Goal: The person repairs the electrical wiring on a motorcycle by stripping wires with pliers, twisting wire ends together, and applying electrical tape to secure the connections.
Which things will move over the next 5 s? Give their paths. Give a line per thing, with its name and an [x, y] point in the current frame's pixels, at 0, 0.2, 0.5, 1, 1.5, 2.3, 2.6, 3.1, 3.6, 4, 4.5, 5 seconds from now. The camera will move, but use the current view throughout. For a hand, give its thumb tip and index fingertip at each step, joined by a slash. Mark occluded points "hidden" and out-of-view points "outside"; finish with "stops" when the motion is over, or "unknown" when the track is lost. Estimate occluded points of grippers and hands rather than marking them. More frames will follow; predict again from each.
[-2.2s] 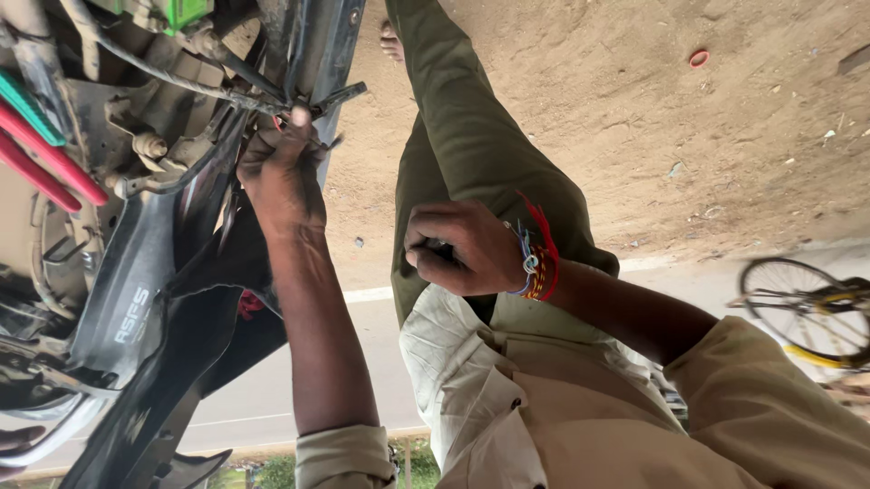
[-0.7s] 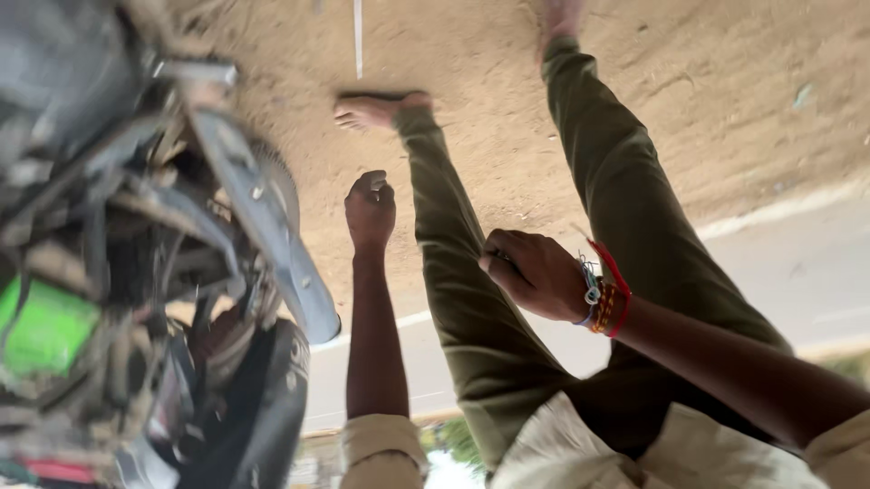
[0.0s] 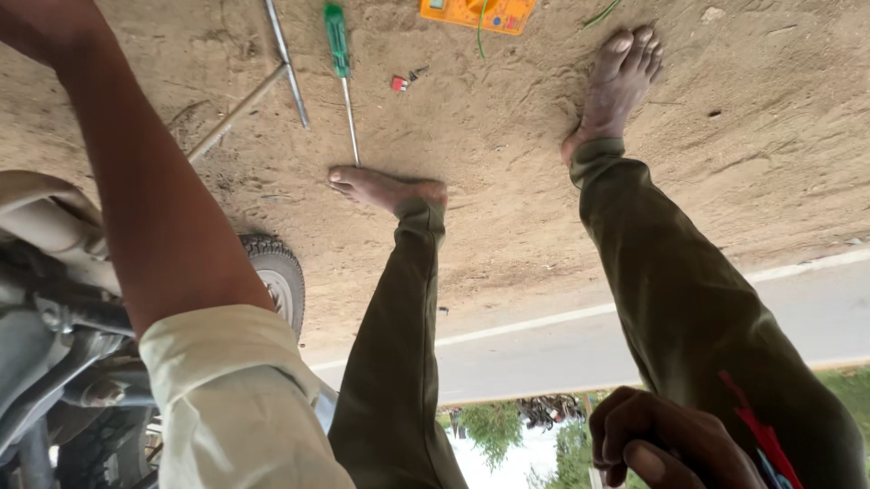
right hand: [637, 447]/[616, 451] [591, 373]/[574, 381] [577, 309]/[557, 305] outside unknown

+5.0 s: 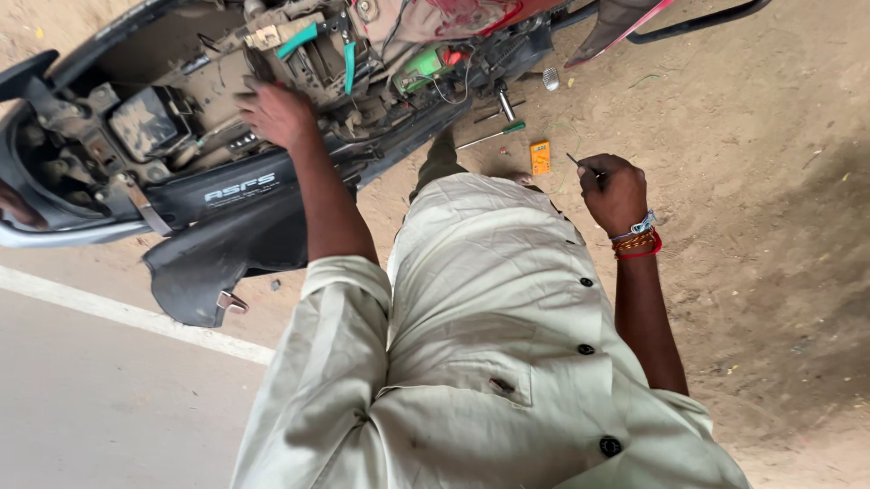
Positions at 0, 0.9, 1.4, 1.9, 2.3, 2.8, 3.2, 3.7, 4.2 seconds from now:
red-handled pliers: [265, 84] [490, 63] stops
green-handled wire stripper: [328, 41] [353, 20] [607, 160] [746, 186] [741, 175] [723, 171] [646, 171] [615, 152] [566, 152]
short black wire piece: [576, 162] [585, 164] [572, 117] [599, 127] [593, 118] [602, 118] hidden hidden hidden
left hand: [277, 87]/[253, 84] [359, 29]/[323, 13] [495, 159]/[510, 107] [532, 156]/[582, 94] [532, 160]/[586, 89] [529, 153]/[577, 100] [507, 184]/[536, 158] [503, 179]/[531, 144] [464, 95]/[479, 67]
right hand: [583, 167]/[584, 166] [581, 168]/[581, 159] [578, 136]/[576, 118] [605, 146]/[605, 125] [598, 137]/[601, 120] [601, 135]/[608, 122] [578, 161]/[607, 150] [574, 137]/[580, 125] [523, 115]/[520, 113]

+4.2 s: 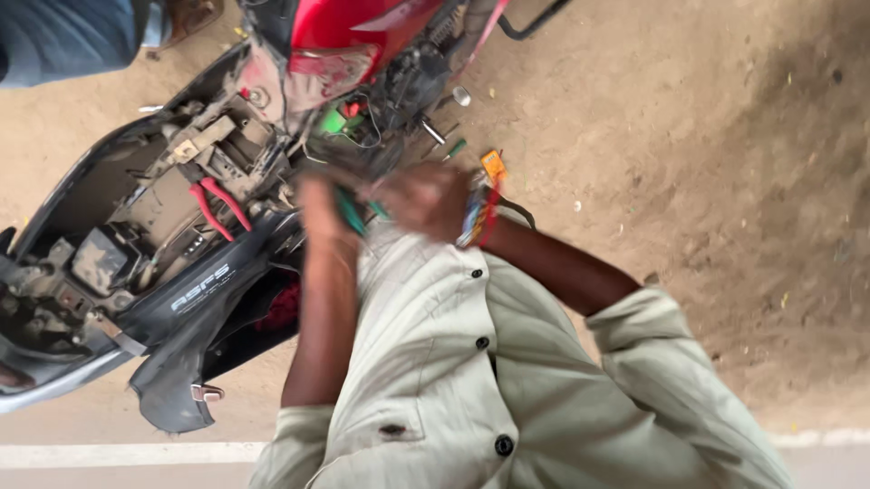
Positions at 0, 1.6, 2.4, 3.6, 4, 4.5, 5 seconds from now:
green-handled wire stripper: [352, 201] outside hidden hidden hidden hidden hidden
black sleeved wiring harness: hidden hidden hidden hidden [389, 212] [383, 205] [383, 188]
short black wire piece: hidden [650, 203] [564, 180] [484, 247] [401, 188] hidden hidden
left hand: [341, 171]/[346, 145] outside unknown
right hand: [389, 168]/[383, 168] [648, 213]/[646, 203] [569, 187]/[565, 181] [492, 250]/[492, 247] [406, 192]/[408, 192] [403, 177]/[403, 173] [388, 166]/[383, 159]

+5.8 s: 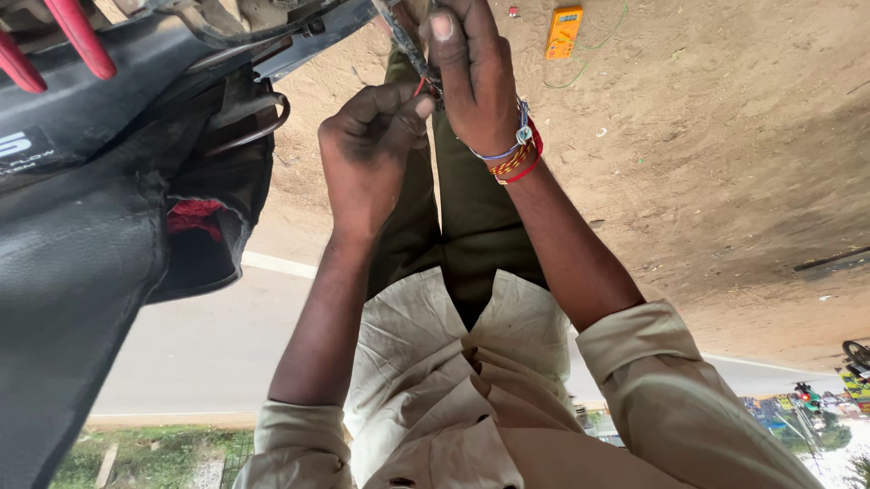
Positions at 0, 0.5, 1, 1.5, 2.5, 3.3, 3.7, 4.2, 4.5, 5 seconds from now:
black sleeved wiring harness: [412, 52] [418, 54] [423, 58] [417, 58] [416, 60] [399, 59] [403, 59] [402, 69] [417, 67] [362, 116]
left hand: [425, 105]/[423, 92] [413, 105]/[417, 79] [426, 114]/[426, 85] [430, 117]/[427, 93] [419, 114]/[413, 97] [398, 100]/[409, 100] [406, 105]/[415, 107] [414, 112]/[413, 108] [392, 103]/[412, 97] unknown
right hand: [442, 19]/[433, 13] [441, 20]/[429, 21] [445, 28]/[431, 17] [438, 35]/[423, 23] [437, 29]/[425, 34] [458, 145]/[442, 122] [430, 114]/[435, 101] [436, 121]/[437, 114] [449, 117]/[446, 111] [392, 151]/[389, 145]

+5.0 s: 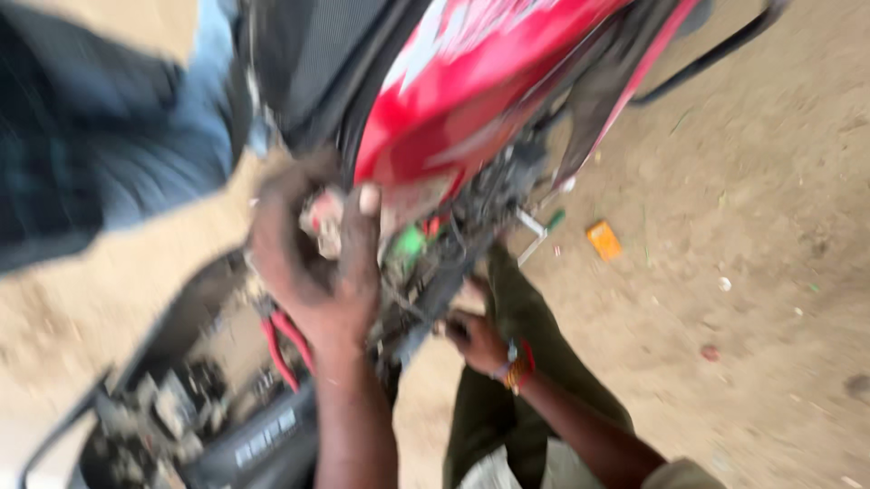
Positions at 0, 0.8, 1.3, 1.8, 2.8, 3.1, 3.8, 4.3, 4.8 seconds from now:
green-handled wire stripper: hidden [331, 132] [382, 309] [381, 299] outside outside hidden hidden hidden
black sleeved wiring harness: [419, 315] [391, 278] [369, 267] [371, 262] [390, 321] [403, 319] [393, 271] [404, 276] [408, 264]
left hand: [370, 186]/[328, 159] [309, 189]/[294, 141] [394, 329]/[368, 295] [391, 318]/[369, 276] outside outside [405, 285]/[417, 286] [418, 299]/[425, 299] [426, 308]/[420, 302]
right hand: [442, 326]/[441, 323] [407, 287]/[409, 288] [391, 282]/[389, 283] [393, 277]/[391, 278] [413, 342]/[412, 342] [430, 339]/[427, 337] [421, 292]/[417, 286] [435, 302]/[426, 282] [439, 275]/[431, 266]

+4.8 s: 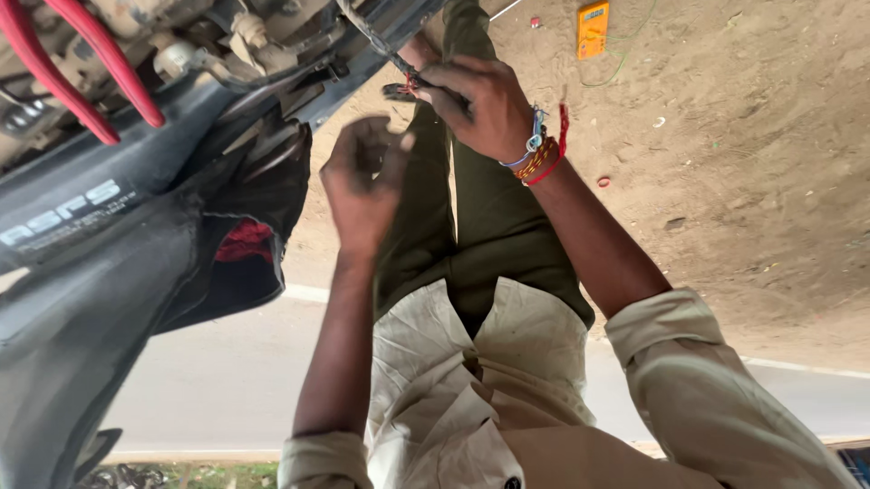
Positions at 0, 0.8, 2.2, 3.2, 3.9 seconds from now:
black sleeved wiring harness: [391, 57] [380, 56] [383, 68] [371, 69] [374, 71]
short black wire piece: hidden [405, 87] hidden [376, 122] [380, 119]
left hand: [408, 140]/[394, 128] [388, 102]/[381, 106] [392, 105]/[376, 97] [384, 121]/[364, 97] [373, 126]/[373, 118]
right hand: [436, 95]/[430, 76] [422, 99]/[413, 76] [418, 100]/[399, 89] [418, 108]/[391, 90] [417, 105]/[389, 88]

